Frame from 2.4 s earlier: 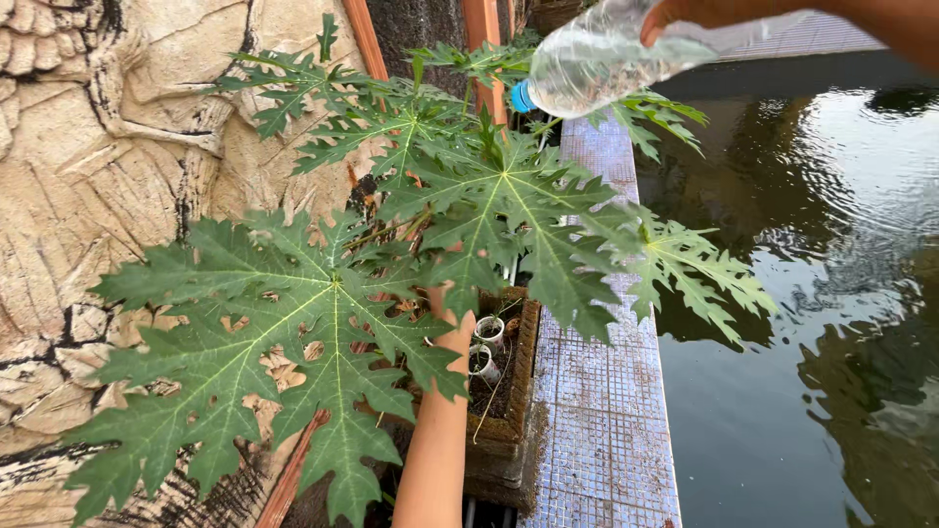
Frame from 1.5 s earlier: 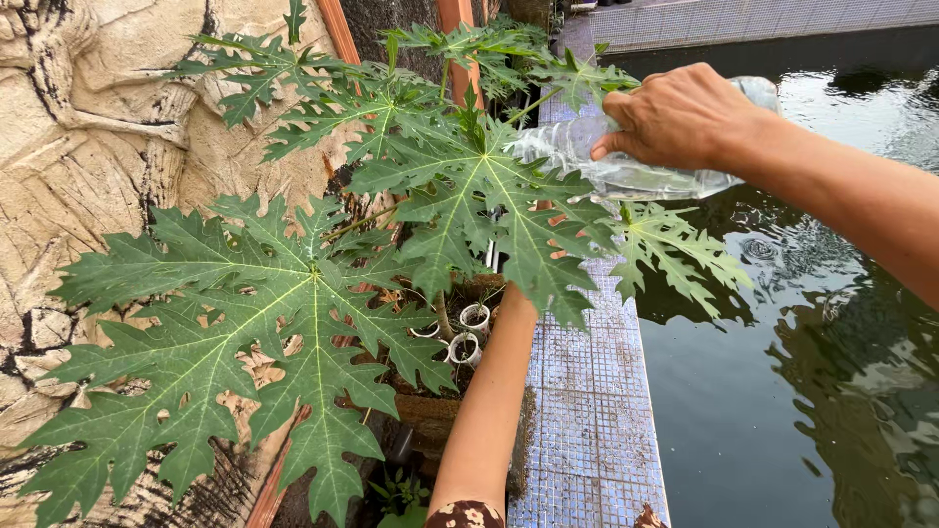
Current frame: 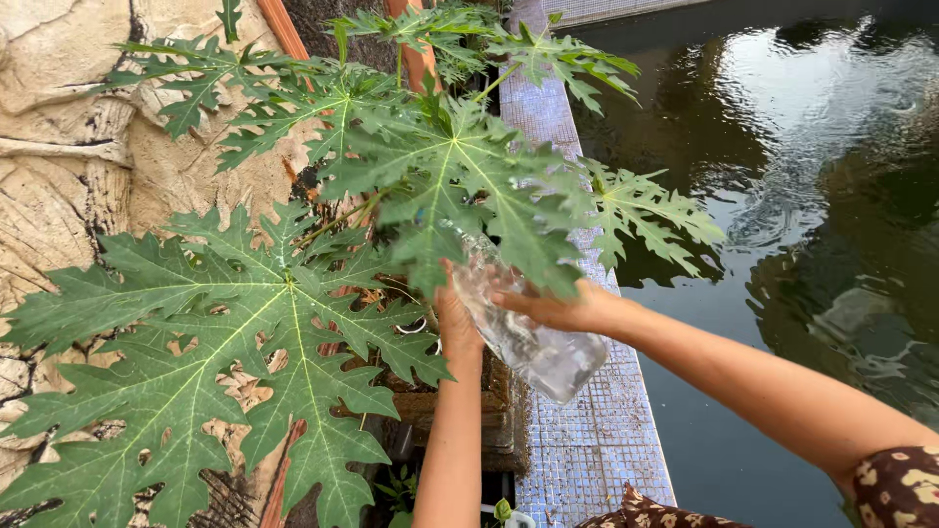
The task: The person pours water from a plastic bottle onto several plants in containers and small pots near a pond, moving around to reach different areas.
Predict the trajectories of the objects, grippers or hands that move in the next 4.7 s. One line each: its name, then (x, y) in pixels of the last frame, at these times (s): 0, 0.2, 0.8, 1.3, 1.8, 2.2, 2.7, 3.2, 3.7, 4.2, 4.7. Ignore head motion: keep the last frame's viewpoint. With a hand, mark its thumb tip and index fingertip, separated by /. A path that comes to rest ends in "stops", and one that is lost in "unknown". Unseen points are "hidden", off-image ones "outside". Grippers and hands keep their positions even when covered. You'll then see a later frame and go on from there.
clear plastic bottle with blue cap: (522, 323) (523, 322) (515, 327) (516, 329) (523, 333) (527, 342) (525, 351) (517, 350) (516, 350) (518, 352) (518, 359)
left hand: (440, 263)/(466, 254) (447, 269)/(455, 255) (447, 272)/(470, 274) (447, 278)/(457, 282) (451, 285)/(476, 292) (457, 299)/(480, 308) (458, 309)/(482, 315) (454, 311)/(479, 315) (452, 312)/(477, 317) (455, 315)/(479, 322) (457, 322)/(481, 328)
right hand: (510, 317)/(506, 298) (487, 316)/(504, 255) (488, 325)/(507, 309) (486, 305)/(506, 309) (496, 312)/(515, 319) (503, 322)/(519, 329) (504, 332)/(521, 338) (500, 333)/(515, 334) (499, 335)/(513, 340) (501, 337)/(517, 343) (502, 343)/(519, 349)

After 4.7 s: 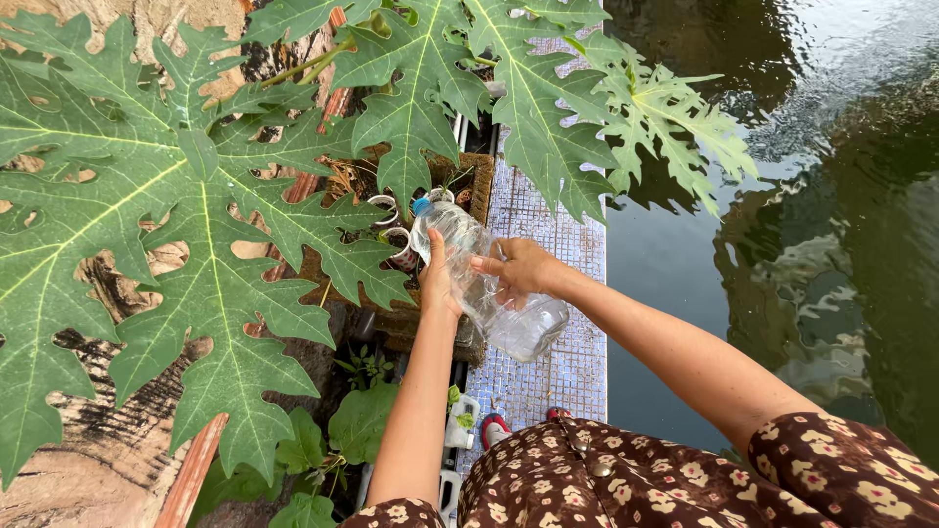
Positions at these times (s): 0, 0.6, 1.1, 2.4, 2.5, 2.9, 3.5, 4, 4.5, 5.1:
clear plastic bottle with blue cap: (489, 283) (487, 289) (486, 296) (490, 310) (491, 310) (501, 307) (528, 293) (532, 296) (534, 313) (540, 340)
left hand: (430, 232)/(457, 245) (430, 240)/(457, 254) (430, 248)/(460, 259) (438, 264)/(463, 277) (438, 265)/(464, 277) (449, 259)/(474, 271) (481, 242)/(501, 255) (486, 247)/(505, 259) (486, 266)/(505, 275) (481, 297)/(502, 301)
right hand: (474, 263)/(492, 273) (472, 270)/(490, 280) (472, 277)/(489, 289) (475, 292)/(491, 304) (476, 293)/(493, 303) (487, 287)/(505, 300) (517, 273)/(534, 288) (522, 277)/(540, 292) (524, 293)/(542, 307) (524, 321)/(546, 331)

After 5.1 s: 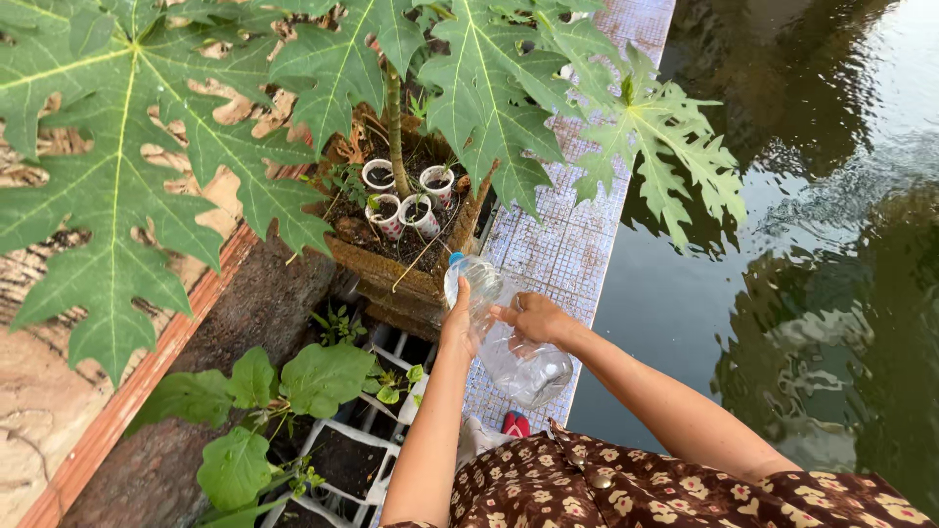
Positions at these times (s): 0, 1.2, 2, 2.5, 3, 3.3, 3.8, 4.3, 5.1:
clear plastic bottle with blue cap: (506, 331) (479, 342) (455, 342) (420, 327) (407, 307) (408, 301) (422, 277) (430, 260) (465, 262)
left hand: (460, 277)/(482, 287) (449, 285)/(466, 296) (419, 286)/(440, 300) (379, 274)/(405, 285) (366, 241)/(391, 256) (367, 241)/(388, 252) (378, 219)/(396, 229) (387, 199)/(417, 212) (430, 203)/(451, 220)
right hand: (492, 307)/(512, 323) (457, 337)/(477, 327) (434, 329)/(458, 324) (399, 312)/(420, 308) (389, 283)/(406, 283) (388, 278)/(404, 279) (401, 257)/(420, 260) (414, 241)/(435, 245) (452, 244)/(467, 247)

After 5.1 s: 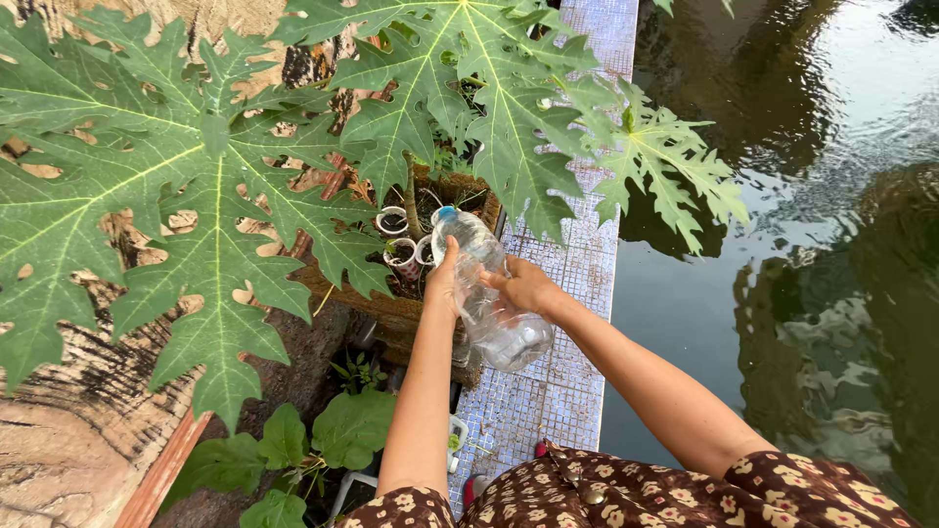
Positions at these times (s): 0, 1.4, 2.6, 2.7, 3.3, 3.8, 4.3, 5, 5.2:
clear plastic bottle with blue cap: (490, 289) (495, 294) (517, 319) (516, 323) (507, 348) (494, 365) (479, 373) stops
left hand: (449, 238)/(468, 251) (452, 242)/(470, 256) (482, 265)/(500, 277) (481, 270)/(499, 280) (475, 292)/(491, 304) (465, 307)/(481, 318) (453, 313)/(470, 325) (450, 314)/(467, 327) (449, 316)/(464, 330)
right hand: (481, 274)/(492, 275) (484, 278)/(499, 283) (510, 302)/(524, 309) (508, 305)/(521, 314) (498, 331)/(514, 342) (484, 347)/(499, 356) (468, 355)/(484, 365) (461, 359)/(478, 369) (461, 360)/(478, 371)

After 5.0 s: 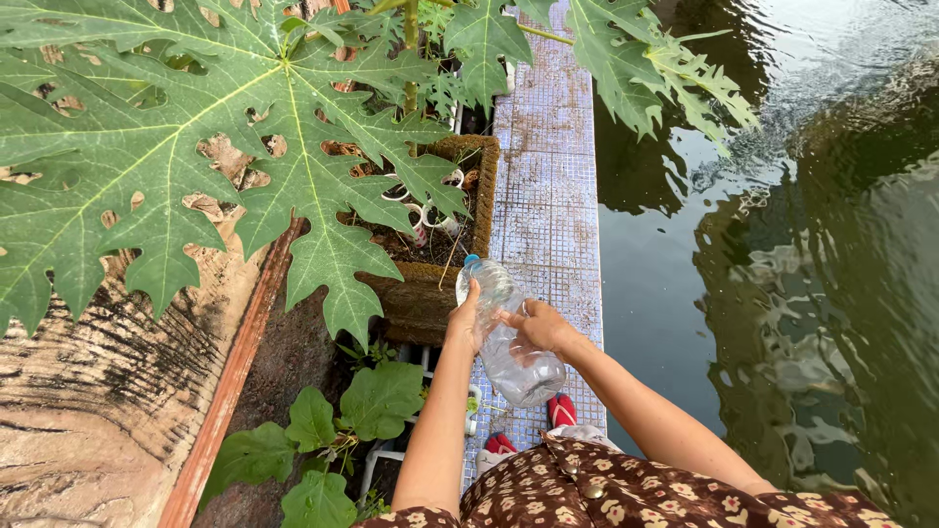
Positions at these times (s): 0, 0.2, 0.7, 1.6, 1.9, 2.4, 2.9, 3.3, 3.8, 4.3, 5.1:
clear plastic bottle with blue cap: (508, 331) (507, 334) (504, 334) (493, 333) (482, 336) (486, 337) (471, 346) (463, 355) (440, 360) (443, 361) (484, 362)
left hand: (474, 278)/(489, 290) (473, 280)/(487, 293) (469, 281)/(483, 292) (473, 287)/(456, 295) (470, 297)/(439, 309) (452, 311)/(440, 308) (429, 336)/(424, 325) (395, 352)/(394, 338) (364, 369)/(370, 344) (344, 365)/(353, 353) (378, 367)/(388, 357)
right hand: (500, 313)/(515, 323) (500, 315)/(514, 325) (498, 316)/(512, 324) (493, 337)/(507, 332) (487, 349)/(498, 328) (496, 343)/(492, 332) (480, 364)/(478, 333) (489, 371)/(466, 335) (480, 382)/(468, 347) (489, 394)/(467, 324) (482, 386)/(464, 346)

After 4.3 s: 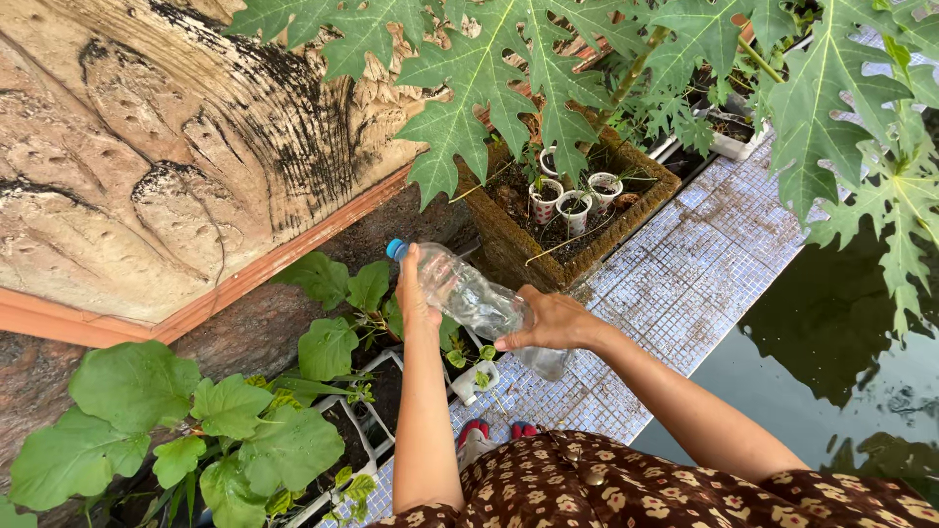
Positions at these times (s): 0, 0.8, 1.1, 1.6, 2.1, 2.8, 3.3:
clear plastic bottle with blue cap: (483, 305) (512, 334) (520, 352) (517, 369) (506, 375) (441, 405) (399, 417)
left hand: (413, 249)/(423, 250) (434, 271)/(443, 275) (436, 290)/(458, 293) (442, 333)/(473, 326) (442, 337)/(459, 345) (366, 381)/(387, 381) (315, 403)/(339, 400)
right hand: (501, 350)/(522, 294) (497, 346)/(505, 311) (518, 366)/(514, 325) (509, 373)/(513, 363) (496, 371)/(506, 365) (429, 404)/(439, 392) (383, 417)/(397, 404)

